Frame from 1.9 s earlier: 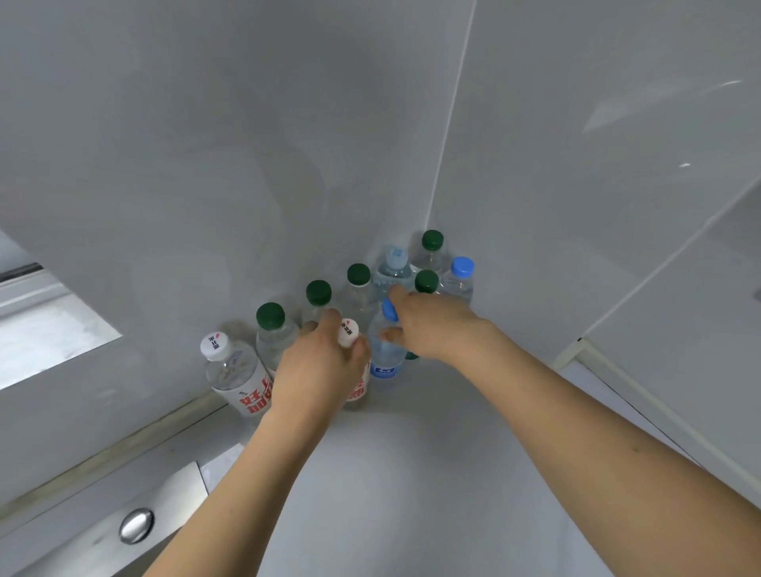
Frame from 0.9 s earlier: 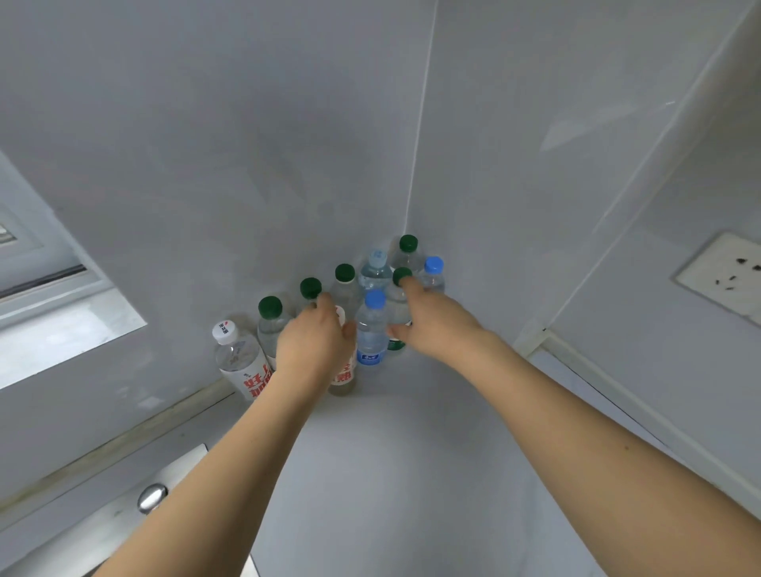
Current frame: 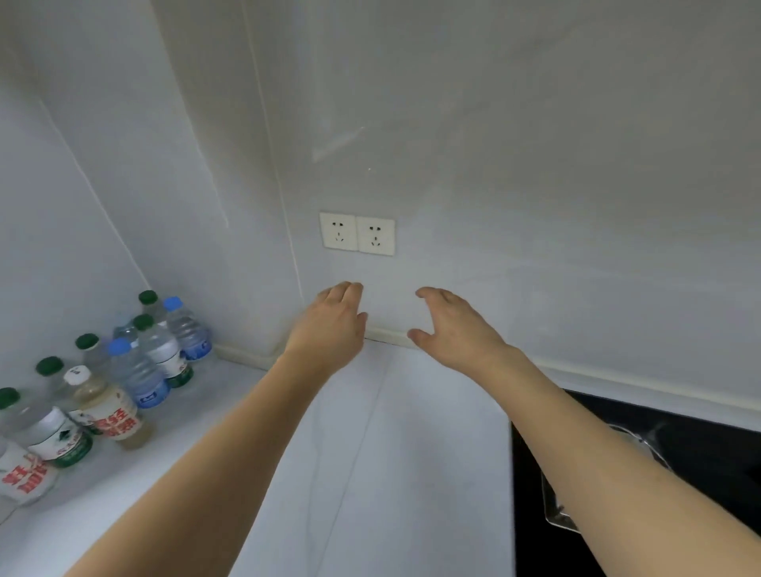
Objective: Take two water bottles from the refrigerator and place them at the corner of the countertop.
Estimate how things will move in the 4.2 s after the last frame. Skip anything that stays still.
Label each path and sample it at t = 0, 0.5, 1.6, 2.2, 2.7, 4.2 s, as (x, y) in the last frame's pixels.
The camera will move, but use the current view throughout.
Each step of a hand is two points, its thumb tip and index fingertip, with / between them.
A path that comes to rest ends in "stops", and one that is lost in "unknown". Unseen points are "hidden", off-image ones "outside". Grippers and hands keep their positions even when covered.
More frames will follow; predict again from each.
left hand: (361, 308)/(356, 281) (582, 337)/(586, 304) unknown
right hand: (410, 327)/(418, 287) (654, 389)/(670, 345) unknown

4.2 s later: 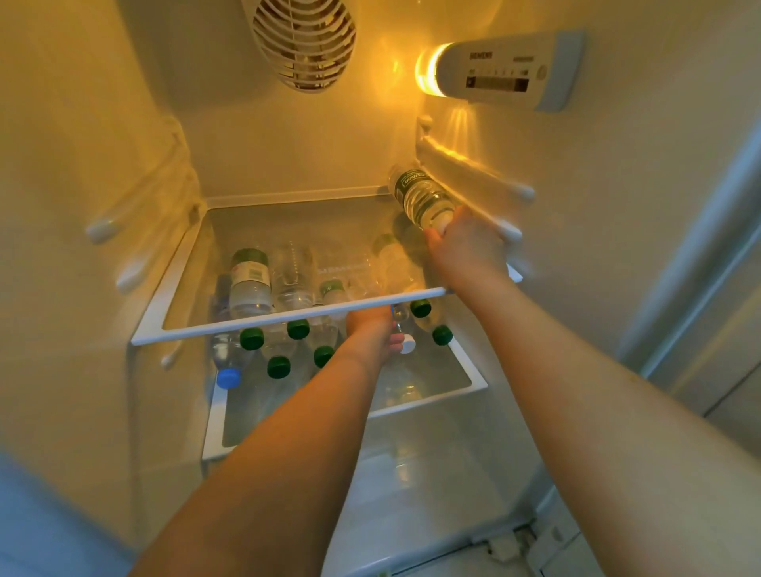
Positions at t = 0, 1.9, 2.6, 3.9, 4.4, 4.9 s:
clear ribbed water bottle with blue cap: (360, 285) outside hidden hidden hidden hidden
water bottle with white-and-green cap and dark green label: (424, 200) outside outside hidden hidden hidden
left hand: (381, 301)/(388, 308) outside unknown
right hand: (434, 222)/(453, 219) outside outside unknown

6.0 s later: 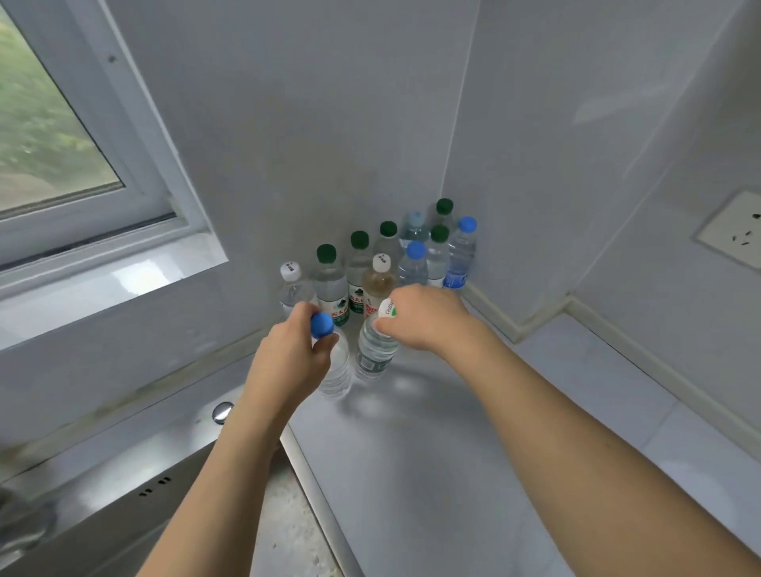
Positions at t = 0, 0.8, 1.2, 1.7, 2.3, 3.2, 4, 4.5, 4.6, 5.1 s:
clear ribbed water bottle with blue cap: (333, 360) (324, 326) (310, 316) (310, 316) hidden hidden hidden hidden hidden hidden
water bottle with white-and-green cap and dark green label: (377, 343) (342, 308) (350, 313) (361, 319) hidden hidden hidden hidden hidden hidden
left hand: (332, 331)/(319, 319) (320, 307)/(306, 293) (351, 302)/(350, 275) (542, 371)/(545, 339) outside unknown
right hand: (378, 317)/(400, 313) (341, 288)/(362, 275) (404, 320)/(421, 299) (592, 414)/(616, 380) outside unknown

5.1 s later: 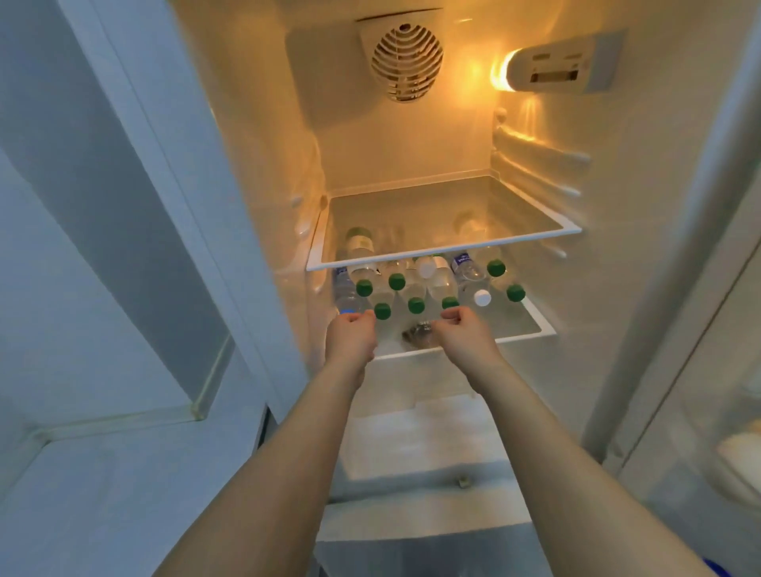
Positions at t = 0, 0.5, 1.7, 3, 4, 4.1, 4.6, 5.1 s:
green-capped water bottle with white and green label: (361, 259) (360, 252) (360, 328) outside hidden hidden hidden hidden
clear unlabeled water bottle with green cap: (395, 259) (391, 250) (424, 311) outside hidden hidden hidden hidden
left hand: (369, 312)/(376, 323) (366, 274)/(363, 292) (362, 345)/(373, 358) outside unknown
right hand: (431, 322)/(438, 315) (400, 270)/(402, 283) (453, 321)/(441, 331) outside unknown

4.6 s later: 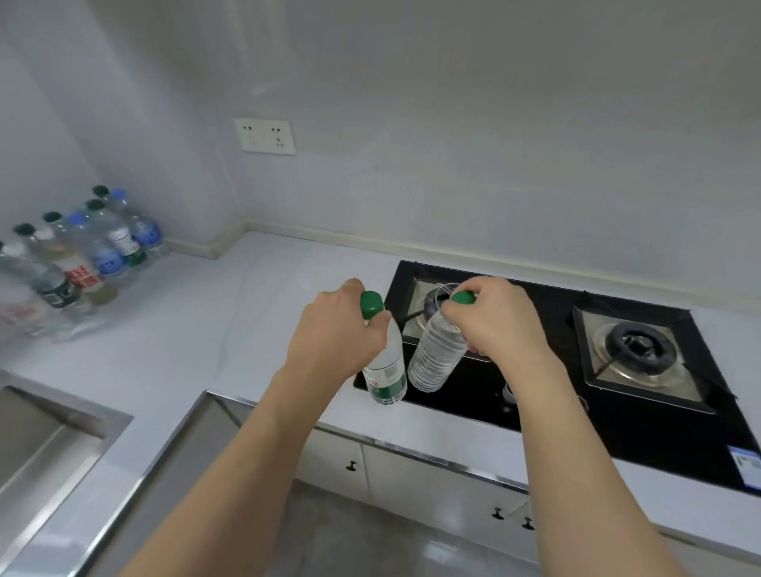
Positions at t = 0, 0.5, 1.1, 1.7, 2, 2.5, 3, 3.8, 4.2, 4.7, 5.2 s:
green-capped water bottle with white and green label: (383, 359) (297, 351) (249, 323) (208, 303) (184, 293) (180, 288) (183, 284) (155, 273) (155, 273) (155, 273) hidden
clear unlabeled water bottle with green cap: (438, 349) (310, 315) (259, 255) (187, 233) (156, 223) (141, 214) (143, 219) (139, 214) (139, 214) hidden hidden
left hand: (382, 304)/(359, 309) (250, 288)/(232, 293) (206, 250)/(193, 251) (148, 228)/(137, 227) (121, 220)/(111, 218) (118, 216)/(109, 214) (117, 211)/(111, 211) (142, 209)/(138, 194) (227, 204)/(227, 189) (343, 226)/(353, 207) (526, 335)/(548, 301)
right hand: (446, 306)/(448, 310) (309, 278)/(311, 279) (254, 230)/(256, 231) (183, 214)/(185, 217) (152, 203)/(155, 206) (133, 197)/(136, 198) (133, 203)/(138, 204) (182, 211)/(192, 196) (251, 211)/(263, 195) (365, 246)/(385, 229) (559, 395)/(611, 372)

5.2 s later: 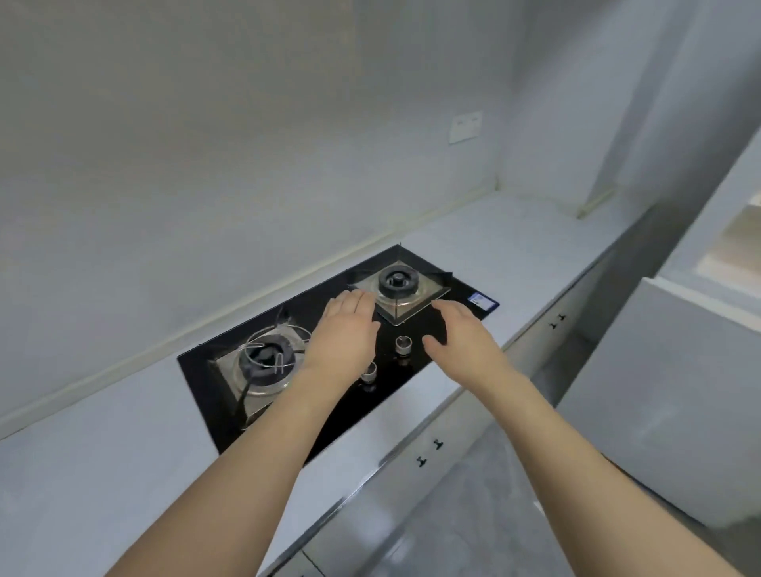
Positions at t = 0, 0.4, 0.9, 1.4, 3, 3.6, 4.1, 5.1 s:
left hand: (378, 315)/(370, 283) (524, 297)/(521, 269) (622, 255)/(621, 238) (677, 218)/(679, 201) outside outside outside outside
right hand: (426, 334)/(435, 297) (577, 322)/(586, 288) (669, 279)/(683, 254) (729, 241)/(748, 224) outside outside outside outside

